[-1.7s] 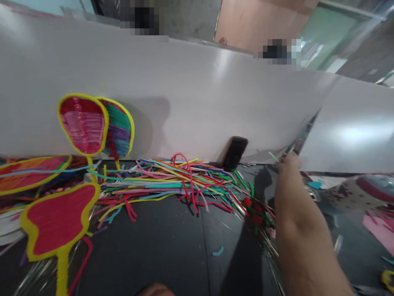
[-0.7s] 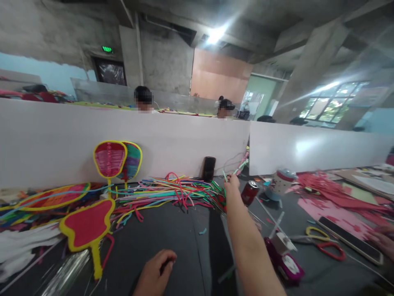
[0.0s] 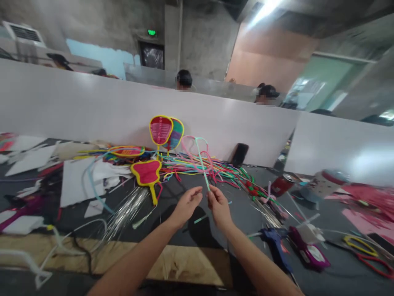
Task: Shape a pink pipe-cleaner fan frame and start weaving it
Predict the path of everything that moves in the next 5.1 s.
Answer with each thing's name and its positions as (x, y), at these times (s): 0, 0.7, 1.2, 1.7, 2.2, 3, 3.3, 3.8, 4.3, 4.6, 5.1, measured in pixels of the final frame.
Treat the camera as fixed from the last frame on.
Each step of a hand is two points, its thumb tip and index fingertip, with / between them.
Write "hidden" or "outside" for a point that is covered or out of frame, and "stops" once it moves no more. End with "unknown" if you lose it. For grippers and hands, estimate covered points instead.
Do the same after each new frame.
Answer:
pink pipe-cleaner fan frame with green stem: (198, 150) (164, 163) (195, 173) (192, 182) (199, 187) (200, 190) (191, 182) (195, 183) (195, 184) (196, 183) (199, 182)
left hand: (201, 193)/(203, 188) (183, 183)/(180, 185) (201, 203)/(198, 205) (196, 198)/(196, 200) (200, 204)/(195, 209) (203, 207)/(196, 212) (197, 199)/(194, 204) (197, 199)/(195, 203) (198, 199)/(195, 204) (200, 204)/(195, 201) (200, 206)/(196, 201)
right hand: (208, 192)/(208, 186) (188, 211)/(188, 202) (201, 196)/(197, 198) (193, 204)/(191, 208) (214, 187)/(210, 186) (214, 186)/(211, 188) (206, 192)/(202, 196) (201, 197)/(200, 202) (198, 201)/(198, 203) (198, 200)/(198, 202) (200, 200)/(200, 200)

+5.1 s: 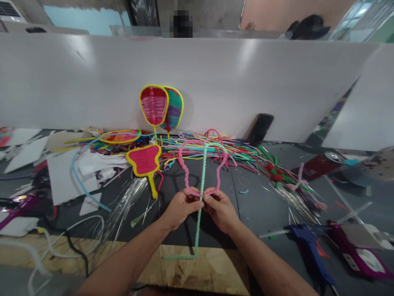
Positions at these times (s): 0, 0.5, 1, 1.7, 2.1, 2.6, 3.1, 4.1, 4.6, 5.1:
pink pipe-cleaner fan frame with green stem: (203, 172) (196, 174) (193, 175) (202, 183) (200, 181) (193, 177) (193, 176) (206, 171) (210, 175) (210, 176)
left hand: (205, 204)/(200, 196) (203, 197)/(201, 202) (203, 198)/(199, 204) (210, 211)/(206, 213) (209, 207)/(205, 210) (204, 202)/(201, 206) (205, 200)/(203, 203) (201, 205)/(200, 189) (193, 195)/(191, 178) (182, 178)/(183, 175)
right hand: (204, 196)/(205, 195) (202, 197)/(203, 198) (203, 198)/(203, 199) (223, 181)/(220, 184) (222, 179)/(217, 181) (217, 184)/(210, 187) (212, 188)/(211, 190) (211, 191)/(212, 191) (215, 186)/(216, 186) (209, 195)/(211, 195)

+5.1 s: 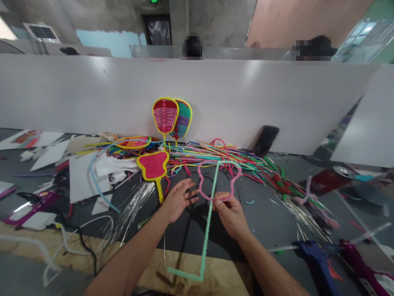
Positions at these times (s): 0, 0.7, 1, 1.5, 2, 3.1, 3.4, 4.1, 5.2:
pink pipe-cleaner fan frame with green stem: (216, 183) (219, 180) (216, 183) (214, 184) (199, 185) (217, 215) (218, 213) (200, 189) (203, 195)
left hand: (190, 183)/(190, 181) (177, 176)/(187, 172) (173, 175)/(186, 171) (186, 181)/(183, 171) (197, 200)/(201, 184) (202, 201)/(209, 197) (203, 210)/(206, 207) (189, 189)/(188, 190) (189, 197)/(191, 199)
right hand: (215, 201)/(217, 201) (217, 200)/(218, 198) (215, 202)/(215, 201) (212, 206)/(212, 205) (206, 210)/(203, 210) (229, 190)/(227, 187) (231, 188)/(228, 186) (226, 189)/(220, 189) (218, 197)/(215, 196)

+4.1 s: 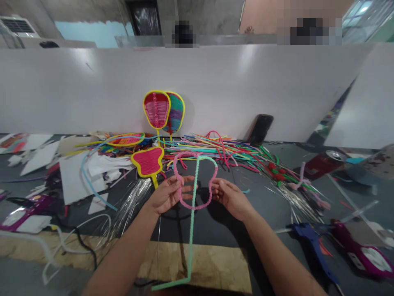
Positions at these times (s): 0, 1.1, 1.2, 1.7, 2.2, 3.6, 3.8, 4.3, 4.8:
pink pipe-cleaner fan frame with green stem: (195, 183) (198, 188) (198, 188) (214, 182) (211, 185) (208, 189) (209, 189) (212, 187) (198, 199)
left hand: (183, 183)/(183, 184) (183, 191)/(186, 192) (184, 189)/(187, 191) (180, 176)/(168, 160) (186, 183)/(181, 167) (138, 239)/(153, 217) (121, 233)/(146, 212) (188, 196)/(186, 182) (184, 188)/(189, 176)
right hand: (220, 180)/(215, 180) (213, 188)/(210, 188) (214, 188)/(210, 188) (225, 181)/(224, 179) (223, 182)/(222, 181) (221, 189)/(220, 186) (221, 188)/(220, 185) (226, 188)/(223, 186) (229, 176)/(218, 177)

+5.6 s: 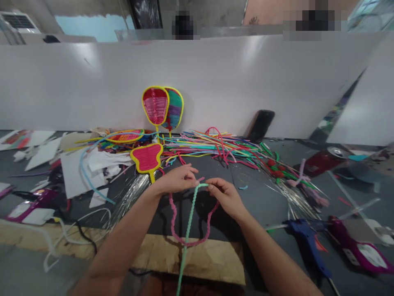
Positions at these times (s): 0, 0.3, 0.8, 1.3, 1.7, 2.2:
pink pipe-cleaner fan frame with green stem: (191, 215) (192, 214) (180, 211) (180, 216) (176, 222) (178, 215)
blue glue gun: (305, 236) (305, 236) (305, 236) (307, 236) (302, 232) (282, 222)
left hand: (199, 183)/(196, 188) (199, 184)/(196, 188) (185, 181)/(187, 180) (180, 187)/(184, 184) (177, 191)/(180, 190) (176, 184)/(177, 185)
right hand: (208, 186)/(205, 183) (208, 186)/(204, 184) (220, 188)/(214, 179) (307, 243)/(312, 231) (300, 239)/(307, 226) (231, 208)/(230, 200)

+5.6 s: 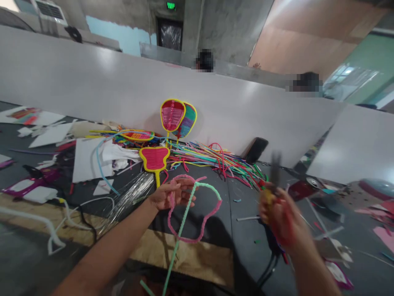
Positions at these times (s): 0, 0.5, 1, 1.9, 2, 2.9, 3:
pink pipe-cleaner fan frame with green stem: (188, 210) (192, 210) (196, 215) (179, 194) stops
red and yellow scissors: hidden (227, 194) (226, 195) (205, 200) (205, 201) (206, 206) (217, 202)
left hand: (180, 187)/(192, 183) (188, 181)/(191, 174) (206, 195)/(208, 188) (193, 175)/(189, 176) (194, 177)/(190, 176) (198, 180)/(195, 180) (196, 178)/(194, 179)

